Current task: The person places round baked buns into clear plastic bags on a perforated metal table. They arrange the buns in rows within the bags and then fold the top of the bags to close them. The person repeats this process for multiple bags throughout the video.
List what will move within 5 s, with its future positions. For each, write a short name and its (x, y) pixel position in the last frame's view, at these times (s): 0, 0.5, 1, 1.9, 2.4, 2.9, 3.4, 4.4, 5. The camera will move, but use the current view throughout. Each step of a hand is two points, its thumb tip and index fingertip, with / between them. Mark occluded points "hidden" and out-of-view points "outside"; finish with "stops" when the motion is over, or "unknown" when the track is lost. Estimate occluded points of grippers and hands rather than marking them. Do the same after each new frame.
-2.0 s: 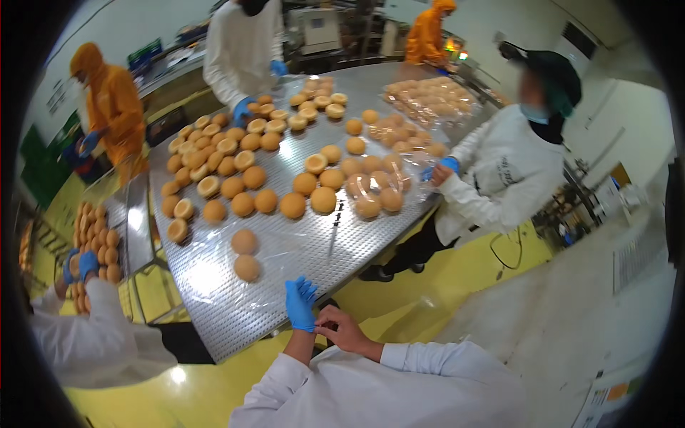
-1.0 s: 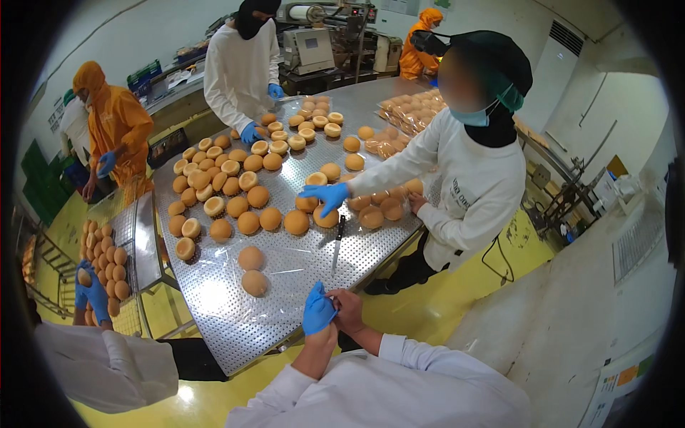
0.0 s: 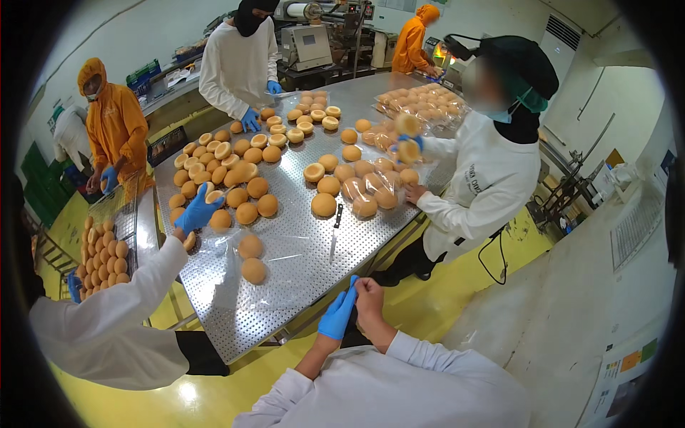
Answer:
left hand: (355, 308)/(353, 288) (347, 303)/(349, 287) (351, 300)/(345, 276) (336, 300)/(326, 292) (322, 296)/(313, 288) (329, 275)/(327, 270) (350, 289)/(337, 277) (324, 237)/(342, 240) (372, 285)/(370, 274)
right hand: (356, 279)/(353, 282) (350, 280)/(348, 282) (368, 266)/(361, 263) (371, 271)/(372, 269) (348, 291)/(350, 293) (374, 266)/(373, 261) (362, 273)/(362, 268) (420, 253)/(396, 249) (358, 280)/(364, 272)

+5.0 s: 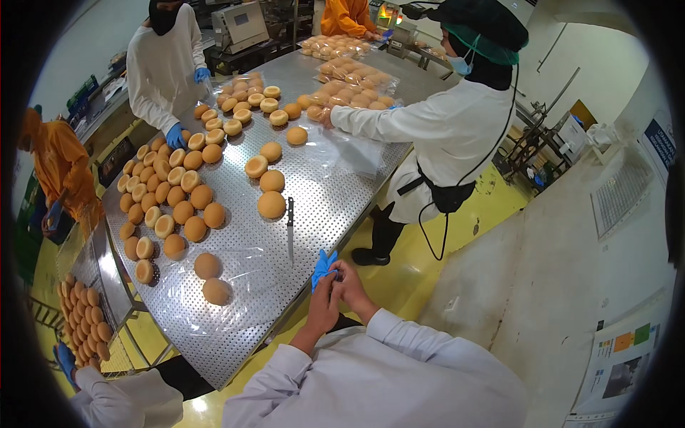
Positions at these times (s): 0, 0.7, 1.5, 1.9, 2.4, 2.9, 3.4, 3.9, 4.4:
left hand: (339, 287)/(335, 274) (358, 279)/(341, 255) (359, 263)/(342, 249) (358, 229)/(341, 212) (309, 178)/(304, 174) (389, 183)/(404, 181) (374, 205)/(371, 219) (352, 184)/(345, 175) (321, 192)/(317, 187)
right hand: (325, 279)/(329, 269) (334, 267)/(330, 264) (333, 249)/(329, 246) (318, 232)/(313, 229) (314, 176)/(309, 170) (331, 203)/(332, 190) (345, 189)/(345, 180) (347, 177)/(347, 169) (338, 187)/(338, 181)

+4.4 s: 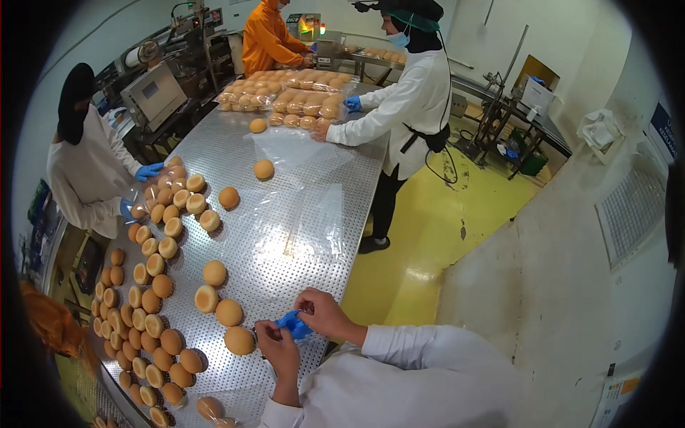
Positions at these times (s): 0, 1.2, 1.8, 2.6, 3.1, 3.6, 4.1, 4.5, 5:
left hand: (281, 329)/(275, 328) (234, 391)/(224, 389) (301, 347)/(284, 335) (291, 326)/(284, 331) (299, 317)/(298, 328) (294, 312)/(297, 320) (302, 312)/(303, 319) (313, 318)/(310, 325) (289, 311)/(297, 311)
right hand: (298, 313)/(296, 307) (290, 373)/(284, 381) (311, 337)/(302, 332) (312, 328)/(308, 330) (301, 316)/(297, 321) (292, 290)/(287, 285) (277, 252)/(253, 253) (278, 272)/(264, 276) (309, 292)/(279, 298)

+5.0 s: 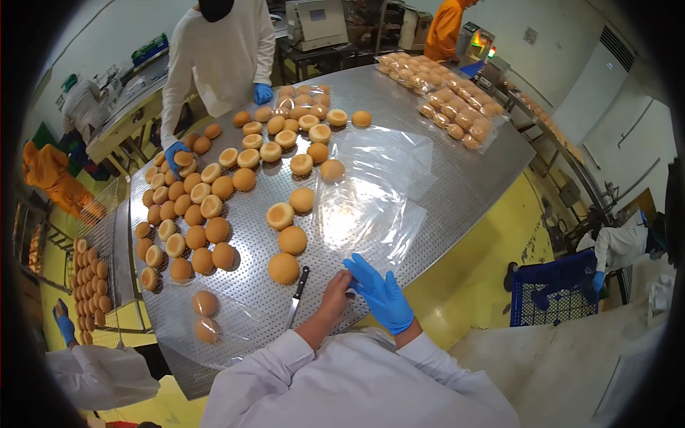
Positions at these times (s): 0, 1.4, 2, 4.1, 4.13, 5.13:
round baked bun: (224, 256) (224, 256) (224, 256) (209, 266) (209, 266) (212, 252)
left hand: (350, 274)/(356, 278) (354, 272)/(352, 270) (382, 312)/(382, 309) (261, 364)/(249, 355) (261, 363)/(250, 356) (255, 375)/(249, 371)
right hand: (392, 271)/(355, 257) (410, 270)/(380, 250) (416, 240)/(405, 224) (237, 269)/(227, 252) (235, 268)/(224, 250) (232, 255)/(229, 233)

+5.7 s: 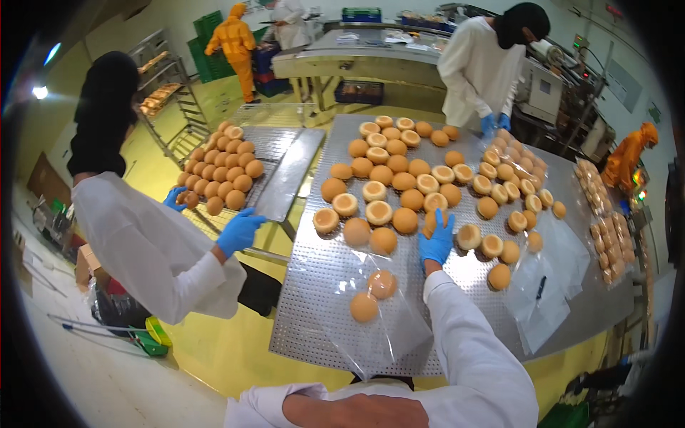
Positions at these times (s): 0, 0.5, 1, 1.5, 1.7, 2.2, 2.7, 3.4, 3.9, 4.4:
clear plastic bag: (372, 319) (372, 319) (376, 315) (367, 316) (364, 317) (351, 315) (346, 329) (346, 294) (353, 297) (367, 308)
round baked bun: (431, 225) (433, 286) (429, 319) (398, 363) (384, 352) (344, 349) (367, 315) hidden hidden hidden
round baked bun: (435, 204) (438, 270) (441, 304) (399, 340) (375, 328) (379, 274) stops
left hand: outside outside (378, 353)/(376, 346) (378, 357)/(382, 349) (372, 361)/(380, 352) (367, 384)/(377, 375) (369, 395)/(372, 381) (160, 420)/(111, 360) (166, 380)/(119, 323) (212, 321)/(181, 274)
right hand: (419, 234)/(435, 210) (421, 292)/(440, 268) (431, 318)/(449, 298) (412, 353)/(397, 334) (383, 335)/(377, 318) (348, 344)/(341, 320) (343, 323)/(343, 301) (341, 284)/(338, 266) (349, 274)/(356, 273) (368, 291)/(368, 277)

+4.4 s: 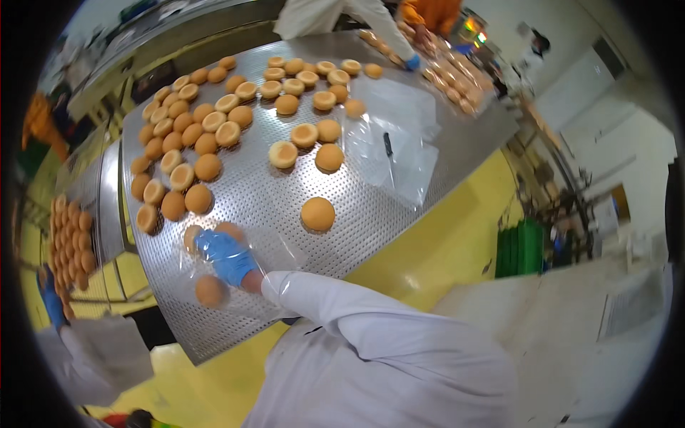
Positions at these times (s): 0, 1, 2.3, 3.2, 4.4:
round baked bun: hidden hidden (259, 286) (238, 237) (238, 237)
right hand: (220, 249)/(211, 236) (203, 257)/(199, 233) (236, 263)/(229, 243) (207, 189)/(202, 167) (224, 191)/(227, 162)

